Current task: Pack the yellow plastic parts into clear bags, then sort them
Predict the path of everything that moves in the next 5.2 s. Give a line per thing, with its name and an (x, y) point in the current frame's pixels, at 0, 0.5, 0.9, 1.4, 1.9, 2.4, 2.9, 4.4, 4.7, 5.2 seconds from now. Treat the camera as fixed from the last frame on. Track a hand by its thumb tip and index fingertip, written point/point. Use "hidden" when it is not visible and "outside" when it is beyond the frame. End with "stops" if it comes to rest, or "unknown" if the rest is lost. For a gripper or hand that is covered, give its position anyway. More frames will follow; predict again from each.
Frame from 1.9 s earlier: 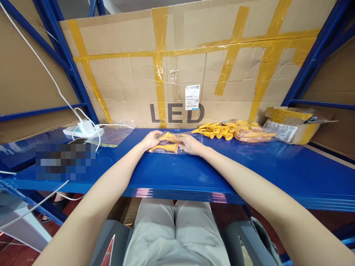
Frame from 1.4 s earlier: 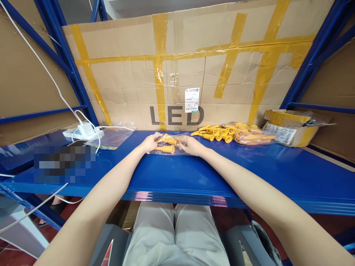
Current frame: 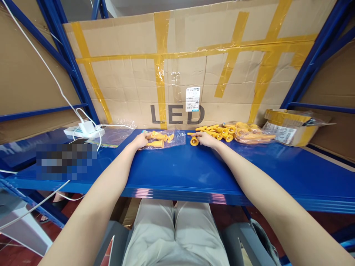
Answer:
yellow plastic part with round socket: (195, 140) (191, 139) (186, 137) (177, 141) (179, 141) (180, 139) (177, 140) hidden hidden hidden
left hand: (145, 144)/(153, 133) (145, 143)/(152, 132) (145, 143)/(153, 133) (154, 143)/(159, 134) (160, 136)/(162, 133) (162, 133)/(165, 135) (161, 132)/(163, 134) (158, 136)/(161, 132) (158, 136)/(160, 132) (160, 136)/(163, 135)
right hand: (198, 138)/(191, 137) (197, 140)/(192, 138) (192, 138)/(190, 137) (183, 145)/(181, 142) (185, 144)/(185, 145) (185, 144)/(182, 142) (183, 145)/(181, 143) (182, 145)/(181, 144) (185, 142)/(183, 142) (212, 133)/(209, 133)

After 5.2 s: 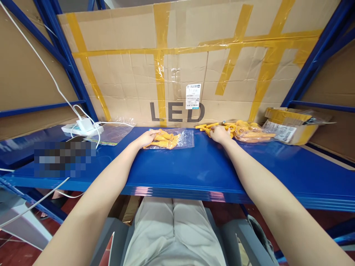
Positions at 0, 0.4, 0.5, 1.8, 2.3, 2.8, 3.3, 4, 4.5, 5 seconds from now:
yellow plastic part with round socket: (210, 132) (206, 134) (205, 134) (179, 135) (177, 139) (175, 139) hidden hidden hidden hidden
left hand: (160, 134)/(162, 133) (157, 134)/(162, 133) (157, 134)/(161, 133) (157, 135)/(162, 133) (165, 135)/(167, 134) (165, 132)/(168, 132) (168, 133)/(169, 131) (166, 128)/(169, 131) (164, 133)/(164, 129) (159, 131)/(160, 128)
right hand: (211, 131)/(208, 132) (206, 137)/(202, 133) (203, 137)/(200, 135) (184, 138)/(180, 136) (183, 142)/(180, 142) (183, 143)/(179, 141) (180, 145)/(176, 141) (181, 141)/(182, 139) (179, 144)/(178, 139) (182, 128)/(180, 135)

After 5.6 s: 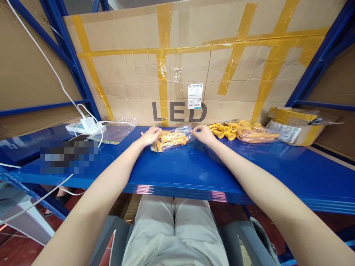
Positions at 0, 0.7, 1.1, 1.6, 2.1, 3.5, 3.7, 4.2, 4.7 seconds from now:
clear plastic bag of yellow parts: (171, 139) (175, 140) (176, 141) (182, 147) (178, 148) (179, 153) (179, 153) (179, 153) (176, 153)
left hand: (161, 129)/(162, 131) (160, 126)/(162, 126) (163, 130)/(165, 132) (170, 128)/(170, 135) (165, 134)/(165, 132) (164, 137)/(163, 133) (164, 138)/(164, 135) (158, 135)/(163, 138) (158, 133)/(162, 136)
right hand: (191, 132)/(192, 135) (199, 130)/(199, 131) (198, 131)/(200, 135) (196, 137)/(196, 136) (190, 138)/(191, 137) (191, 139)/(190, 136) (192, 140)/(192, 136) (195, 143)/(192, 140) (182, 140)/(191, 137)

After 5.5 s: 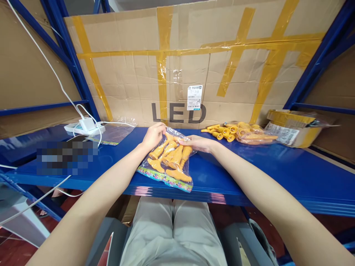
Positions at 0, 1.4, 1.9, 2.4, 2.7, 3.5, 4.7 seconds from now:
clear plastic bag of yellow parts: (169, 159) (241, 112) (246, 117) (251, 122) stops
clear plastic bag with colorful header: (116, 132) (116, 132) (116, 132) (116, 132) (116, 132) (139, 132) (167, 133)
left hand: (160, 131)/(164, 136) (151, 127)/(157, 127) (152, 127)/(158, 128) (151, 128)/(158, 128) (149, 130)/(153, 127) (162, 141)/(156, 139) (159, 141)/(160, 143)
right hand: (176, 144)/(175, 145) (249, 115)/(252, 114) unknown

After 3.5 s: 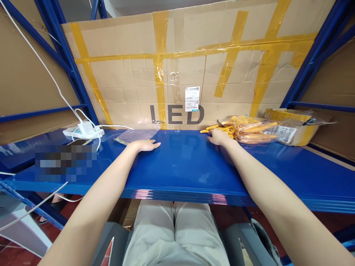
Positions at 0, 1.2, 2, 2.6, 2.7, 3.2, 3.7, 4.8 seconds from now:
clear plastic bag with colorful header: (138, 134) (166, 135) (163, 136) (160, 136) (160, 135) (156, 135) (157, 136) (168, 137)
yellow plastic leg-shaped part: (211, 129) (212, 131) (186, 139) (190, 140) (190, 139) (193, 139) (194, 136) (191, 138)
left hand: (161, 143)/(156, 141) (158, 143)/(160, 145) (154, 143)/(155, 145) (150, 140)/(149, 141) (150, 139)/(149, 140) (159, 138)/(157, 135) (175, 138)/(170, 135) (186, 139)/(186, 139)
right hand: (209, 137)/(208, 136) (219, 130)/(221, 129) (190, 140)/(187, 138) (197, 143)/(196, 140) (197, 143)/(197, 140) (199, 143)/(199, 140) (200, 139)/(201, 136) (190, 142)/(189, 140)

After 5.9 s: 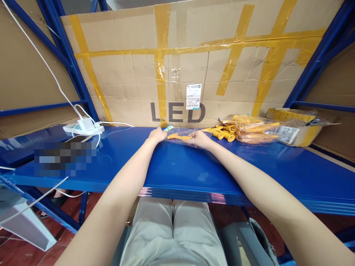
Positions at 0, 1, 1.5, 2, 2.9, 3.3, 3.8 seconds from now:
clear plastic bag with colorful header: (181, 137) (188, 140) (182, 139) (178, 138) stops
yellow plastic leg-shaped part: (180, 137) (181, 140) (172, 143) (169, 143) stops
yellow plastic leg-shaped part: (211, 130) (211, 130) (211, 130) (211, 130) (207, 131) (204, 129) (194, 136)
left hand: (167, 130)/(161, 131) (175, 134)/(174, 134) (166, 134)/(164, 136) (166, 136)/(167, 137) stops
right hand: (183, 142)/(188, 144) (182, 145)/(180, 139) (193, 134)/(191, 135) unknown

